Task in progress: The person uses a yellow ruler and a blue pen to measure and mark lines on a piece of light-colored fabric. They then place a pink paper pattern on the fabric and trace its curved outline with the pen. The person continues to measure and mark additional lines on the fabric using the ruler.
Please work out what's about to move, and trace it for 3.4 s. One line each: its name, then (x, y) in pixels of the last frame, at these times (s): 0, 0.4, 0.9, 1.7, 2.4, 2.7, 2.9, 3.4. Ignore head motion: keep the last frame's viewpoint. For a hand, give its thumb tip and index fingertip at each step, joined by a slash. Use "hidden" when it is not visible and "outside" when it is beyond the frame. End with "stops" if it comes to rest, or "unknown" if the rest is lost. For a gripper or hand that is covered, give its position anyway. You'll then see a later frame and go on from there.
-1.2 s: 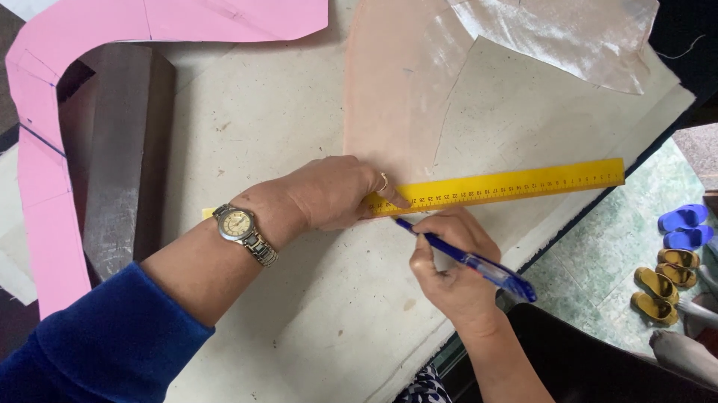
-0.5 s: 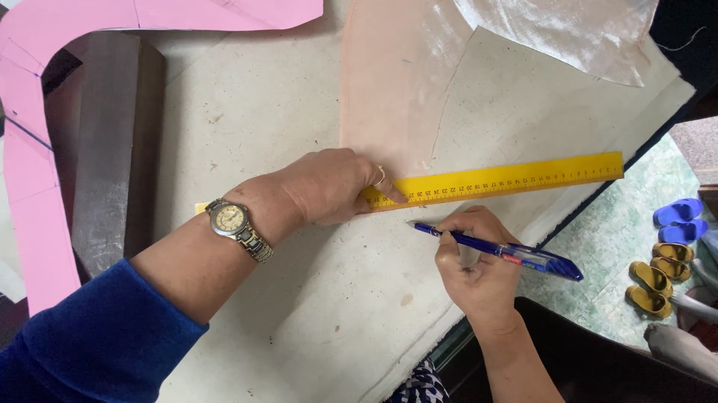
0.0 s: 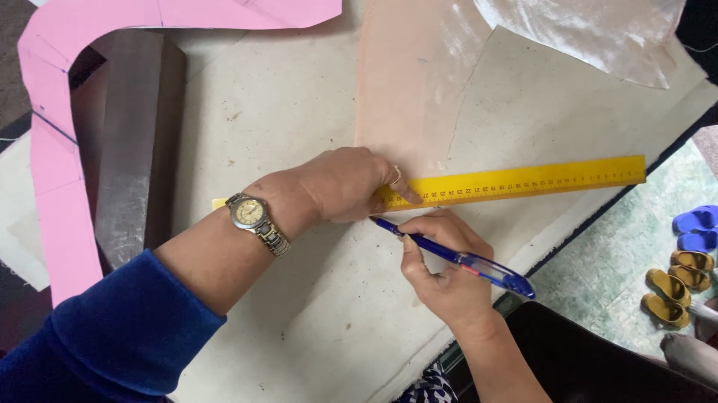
blue pen: (452, 256) (433, 259) (468, 256) (481, 267) (504, 196) (500, 192) (499, 190) (639, 101)
yellow ruler: (431, 191) (429, 192) (428, 192) (427, 192) (424, 189) (426, 185) (426, 184) (398, 198)
left hand: (386, 210)/(396, 196) (386, 209)/(393, 196) (386, 209)/(394, 197) (386, 213)/(405, 202) (387, 202)/(384, 196) (382, 201)/(387, 190) (375, 202)/(381, 177) (382, 206)/(379, 169)
right hand: (408, 235)/(402, 227) (390, 236)/(383, 227) (424, 232)/(417, 223) (445, 236)/(435, 229) (472, 192)/(474, 173) (464, 193)/(471, 169) (462, 196)/(471, 169) (604, 99)/(609, 68)

